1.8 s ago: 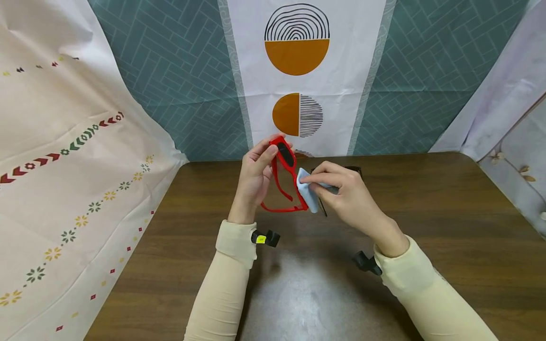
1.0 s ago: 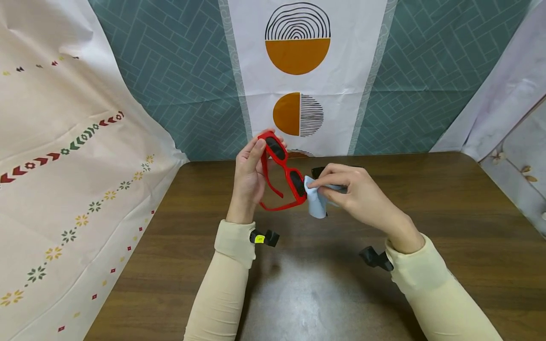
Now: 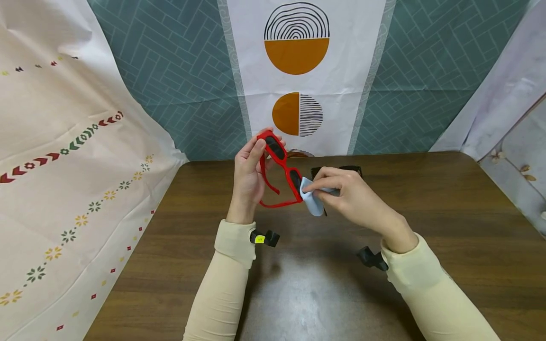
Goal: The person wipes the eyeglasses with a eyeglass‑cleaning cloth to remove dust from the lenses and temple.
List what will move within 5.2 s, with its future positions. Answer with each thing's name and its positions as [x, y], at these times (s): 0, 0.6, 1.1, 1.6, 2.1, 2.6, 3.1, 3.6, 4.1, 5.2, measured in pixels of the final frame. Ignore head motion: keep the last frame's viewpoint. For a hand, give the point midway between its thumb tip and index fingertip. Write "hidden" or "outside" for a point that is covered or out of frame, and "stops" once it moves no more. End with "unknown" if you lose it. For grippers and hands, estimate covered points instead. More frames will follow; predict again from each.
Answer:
red-framed sunglasses: [285, 166] [291, 171] [288, 168] [288, 168] [296, 173] [291, 168] [281, 162] [288, 167] [279, 158] [294, 150]
light blue cleaning cloth: [312, 196] [309, 188] [316, 199] [316, 191] [310, 186] [307, 189] [315, 201] [311, 186] [310, 190] [314, 180]
left hand: [265, 135] [276, 139] [269, 136] [269, 137] [281, 140] [273, 137] [261, 132] [270, 136] [252, 131] [261, 136]
right hand: [308, 194] [305, 185] [309, 195] [311, 182] [304, 181] [303, 188] [311, 195] [305, 182] [307, 183] [318, 170]

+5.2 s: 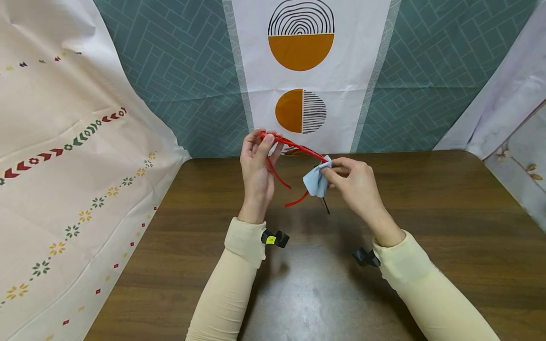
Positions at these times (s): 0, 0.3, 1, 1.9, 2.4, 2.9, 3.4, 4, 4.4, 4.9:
red-framed sunglasses: [298, 147] [315, 143] [317, 155] [315, 190] [315, 190] [310, 186] [309, 186] [317, 188] [317, 188] [313, 183]
light blue cleaning cloth: [317, 178] [338, 166] [352, 162] [338, 166] [335, 167] [337, 164] [341, 171] [337, 168] [337, 167] [342, 165]
left hand: [265, 133] [280, 137] [295, 157] [318, 183] [317, 185] [312, 181] [311, 179] [318, 183] [320, 181] [314, 176]
right hand: [321, 168] [343, 157] [354, 154] [336, 164] [333, 166] [337, 164] [335, 163] [333, 162] [337, 160] [341, 159]

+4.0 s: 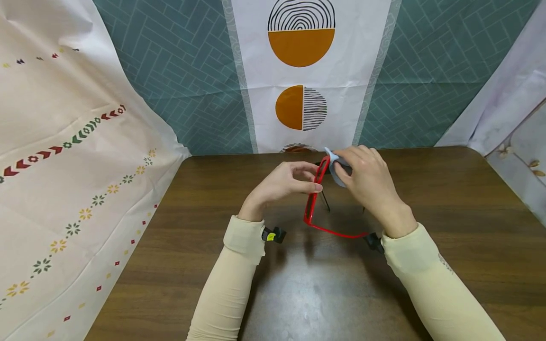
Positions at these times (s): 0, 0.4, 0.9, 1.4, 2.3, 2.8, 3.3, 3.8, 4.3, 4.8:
red-framed sunglasses: [317, 186] [317, 185] [313, 180] [300, 175] [292, 167] [290, 164] [287, 161] [293, 163] stops
light blue cleaning cloth: [337, 166] [338, 165] [343, 163] [352, 162] [362, 161] [363, 160] [367, 153] [356, 159] [333, 177] [320, 186]
left hand: [318, 180] [320, 178] [314, 173] [301, 167] [294, 160] [289, 156] [286, 152] [292, 155] stops
right hand: [334, 159] [337, 158] [341, 156] [348, 154] [360, 153] [360, 153] [368, 146] [356, 154] [332, 173] [318, 184]

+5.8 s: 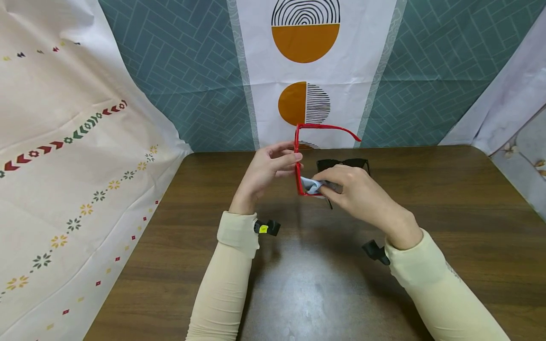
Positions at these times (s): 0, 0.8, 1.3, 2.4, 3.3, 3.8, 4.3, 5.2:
red-framed sunglasses: [297, 157] [293, 152] [292, 151] [277, 147] [279, 147] [295, 153] [295, 151] [279, 145]
light blue cleaning cloth: [312, 186] [315, 192] [313, 187] [341, 179] [363, 166] [321, 186] [313, 191] [337, 177]
left hand: [295, 149] [290, 143] [289, 142] [276, 139] [278, 140] [292, 144] [292, 142] [277, 137]
right hand: [314, 188] [309, 192] [305, 191] [334, 181] [357, 166] [317, 185] [307, 190] [330, 178]

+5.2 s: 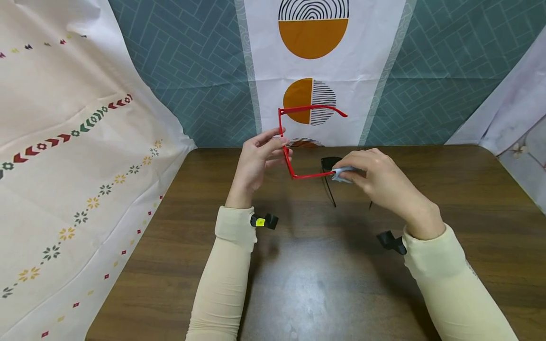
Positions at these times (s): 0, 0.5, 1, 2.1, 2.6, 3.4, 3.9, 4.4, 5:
red-framed sunglasses: [284, 142] [282, 142] [282, 142] [289, 142] [291, 142] [289, 139] [283, 137] [303, 145] [317, 151]
light blue cleaning cloth: [342, 175] [347, 172] [356, 169] [363, 171] [357, 175] [362, 172] [380, 157] [355, 156] [352, 152]
left hand: [282, 134] [279, 133] [282, 134] [289, 143] [289, 143] [288, 139] [283, 137] [302, 146] [314, 153]
right hand: [335, 176] [340, 173] [349, 171] [355, 170] [349, 175] [356, 172] [372, 156] [351, 155] [347, 148]

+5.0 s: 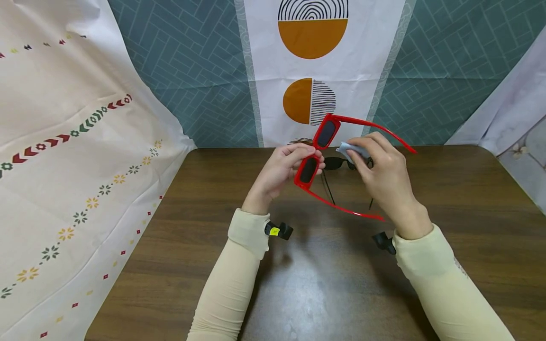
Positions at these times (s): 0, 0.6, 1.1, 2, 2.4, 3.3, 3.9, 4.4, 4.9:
red-framed sunglasses: [317, 151] [328, 160] [322, 158] [318, 155] [324, 162] [317, 155] [323, 162] [317, 154] [322, 156]
light blue cleaning cloth: [352, 152] [350, 154] [346, 149] [348, 151] [347, 144] [350, 151] [342, 153] [340, 154] [348, 146]
left hand: [314, 153] [325, 161] [319, 159] [317, 156] [321, 161] [316, 157] [321, 162] [316, 154] [320, 157]
right hand: [347, 148] [345, 151] [339, 147] [346, 145] [347, 146] [346, 146] [334, 153] [337, 148] [345, 143]

